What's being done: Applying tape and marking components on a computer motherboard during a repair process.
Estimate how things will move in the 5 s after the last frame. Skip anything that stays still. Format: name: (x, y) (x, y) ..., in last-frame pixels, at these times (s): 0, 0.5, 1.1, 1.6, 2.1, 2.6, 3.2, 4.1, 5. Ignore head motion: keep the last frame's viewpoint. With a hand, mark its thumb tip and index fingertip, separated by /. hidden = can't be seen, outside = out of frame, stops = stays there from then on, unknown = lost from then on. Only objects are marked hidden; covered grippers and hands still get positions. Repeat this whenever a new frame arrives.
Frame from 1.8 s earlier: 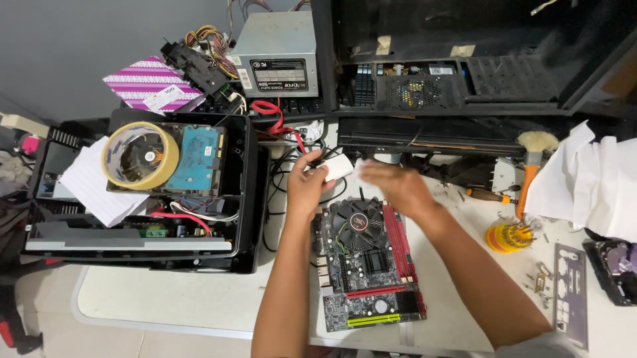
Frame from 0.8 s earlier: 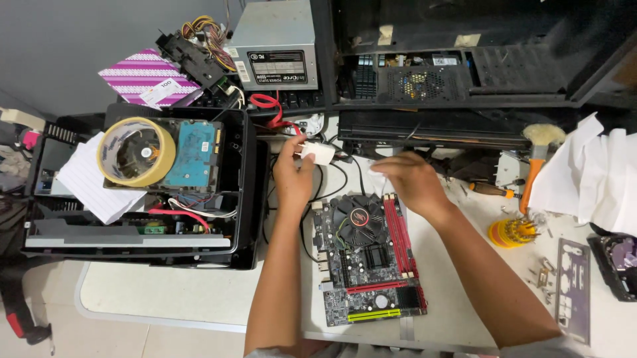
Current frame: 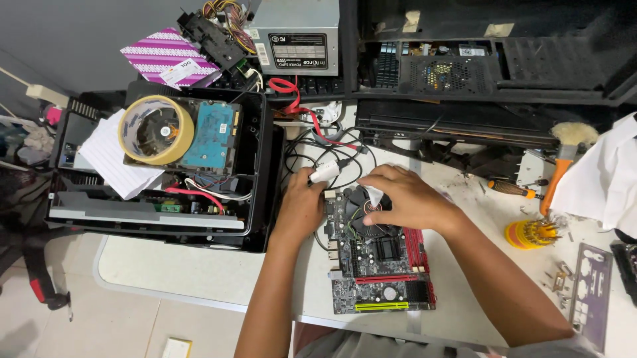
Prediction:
white charger with black cable: (324, 173) (325, 173) (323, 163) (301, 102) (270, 52) (196, 2) (254, 62) (279, 77) (279, 77)
small crumpled white tissue: (373, 195) (414, 209) (466, 226) hidden hidden hidden (305, 216) hidden hidden
motherboard with black fan: (379, 253) (378, 253) (417, 275) (414, 279) stops
red SATA cable: (303, 109) (303, 109) (303, 109) (321, 113) (307, 87) (292, 75) (314, 110) (320, 120) (320, 120)
left hand: (320, 197)/(326, 186) (322, 200)/(322, 190) (323, 189)/(314, 182) (302, 137)/(295, 128) (261, 75)/(261, 94) outside (193, 48)/(185, 25) (346, 262)/(357, 242) (306, 269)/(307, 248)
right hand: (368, 225)/(362, 184) (368, 198)/(376, 196) (448, 224)/(462, 230) (455, 219)/(452, 217) (332, 284)/(332, 281) (332, 261)/(326, 269) (327, 239)/(299, 228) (393, 166)/(393, 174) (356, 176)/(351, 182)

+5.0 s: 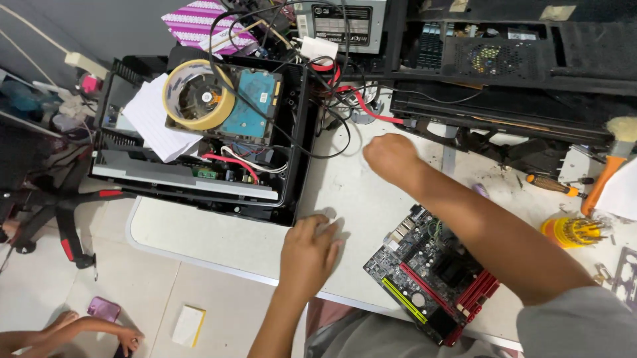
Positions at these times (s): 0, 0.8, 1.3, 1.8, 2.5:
small crumpled white tissue: hidden hidden (347, 192) (348, 191) (399, 161)
left hand: (335, 242)/(338, 221) (351, 231)/(325, 211) (358, 225)/(324, 205) (354, 243)/(320, 217) (352, 247)/(335, 253)
right hand: (387, 156)/(381, 163) (344, 194)/(345, 197) (358, 205)/(349, 194) (364, 200)/(348, 193) (401, 153)/(398, 148)

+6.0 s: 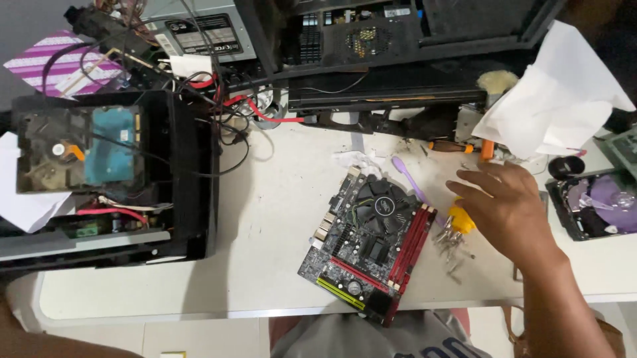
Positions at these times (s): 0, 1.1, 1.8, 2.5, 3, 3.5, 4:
roll of yellow masking tape: hidden (338, 195) (333, 208) (292, 210) (267, 200) (267, 203) hidden
pink and white striped notebook: (62, 66) (62, 66) (62, 66) (62, 66) (62, 66) (44, 74) (73, 45)
right hand: (456, 203)/(447, 188) (451, 318)/(452, 302) (432, 263)/(442, 220) (395, 263)/(388, 219) (327, 179)/(294, 140) (27, 66)/(23, 72) (74, 99)/(50, 90)

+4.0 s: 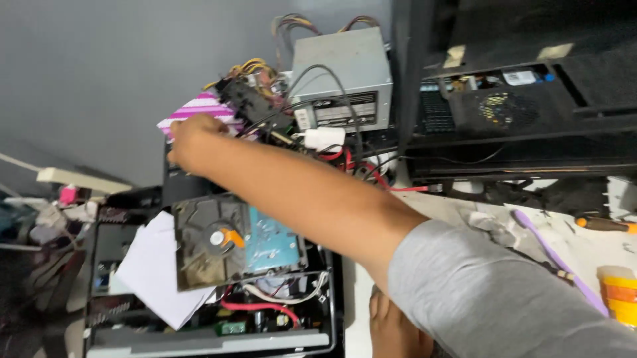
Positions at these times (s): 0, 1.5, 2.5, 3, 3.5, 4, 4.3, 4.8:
roll of yellow masking tape: hidden (487, 326) (487, 326) (487, 326) (487, 326) (487, 326) (434, 280) (434, 277)
pink and white striped notebook: (199, 115) (359, 237) (440, 232) (413, 215) (274, 80) stops
black and white pen: hidden hidden (422, 220) (523, 139) (520, 196) (558, 245) (636, 223) outside
thin beige strip of twisted tape: hidden (496, 109) (475, 187) (466, 221) stops
left hand: (423, 321)/(413, 294) (409, 289)/(386, 252) (415, 248)/(435, 224) (432, 243)/(394, 220) (310, 95)/(253, 110) (428, 240)/(437, 237) (430, 310)/(429, 288) (425, 304)/(424, 294)
right hand: (203, 169)/(178, 159) (521, 84)/(482, 73) (482, 280)/(474, 262) (552, 197)/(532, 201) (540, 227)/(530, 213) (564, 257)/(588, 267) outside outside

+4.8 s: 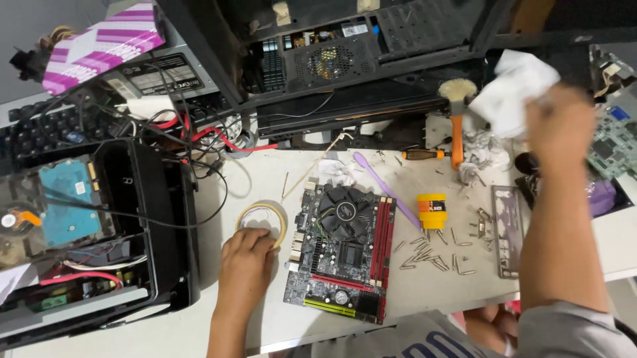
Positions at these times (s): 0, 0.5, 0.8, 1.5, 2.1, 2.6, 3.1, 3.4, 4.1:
roll of yellow masking tape: (262, 226) (263, 221) (264, 222) (261, 223) (258, 222) (252, 237) (254, 262) (264, 272) (250, 283)
black and white pen: (470, 131) (506, 108) (527, 95) (577, 101) (452, 220) (443, 216) (352, 244) (350, 265) (353, 312)
large white paper towel: (515, 92) (426, 121) (374, 154) stops
clear plastic bottle with yellow cap: hidden (549, 124) (544, 127) (536, 132) (499, 148) stops
left hand: (273, 251)/(273, 243) (275, 247)/(274, 239) (276, 249)/(274, 240) (274, 248)/(272, 239) (268, 244)/(264, 236) (258, 256)/(259, 248) (266, 290)/(275, 281) (273, 294)/(285, 281) (306, 294)/(294, 267)
right hand: (534, 99)/(545, 98) (433, 149)/(436, 125) (534, 117)/(527, 109) (568, 133)/(554, 116) (461, 220)/(443, 211) (453, 224)/(436, 210) (315, 255)/(296, 225) (297, 288)/(277, 259) (300, 275)/(292, 260)

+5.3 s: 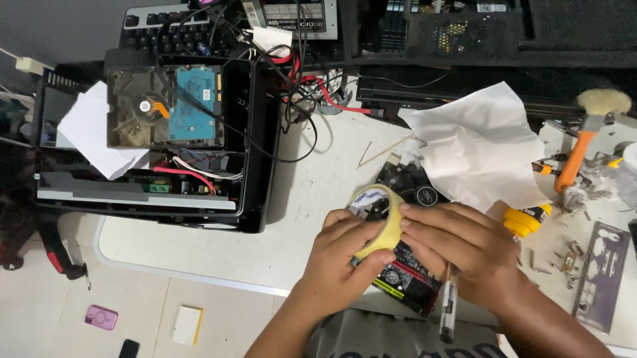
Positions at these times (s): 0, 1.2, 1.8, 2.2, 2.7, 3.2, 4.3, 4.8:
roll of yellow masking tape: (375, 221) (369, 213) (370, 216) (372, 216) (378, 214) (388, 212) (401, 216) (374, 228)
black and white pen: (449, 303) (472, 263) (474, 268) (471, 272) (464, 258) (441, 281) (472, 305) (490, 260)
left hand: (392, 253)/(388, 229) (401, 251)/(389, 223) (409, 250)/(394, 225) (407, 249)/(400, 226) (409, 246)/(398, 216) (418, 243)/(404, 207) (415, 254)/(398, 257) (406, 248)/(386, 208)
right hand: (405, 240)/(401, 227) (405, 232)/(412, 224) (412, 234)/(412, 227) (417, 229)/(413, 224) (412, 233)/(418, 212) (427, 224)/(422, 224) (435, 242)/(442, 238) (433, 238)/(447, 228)

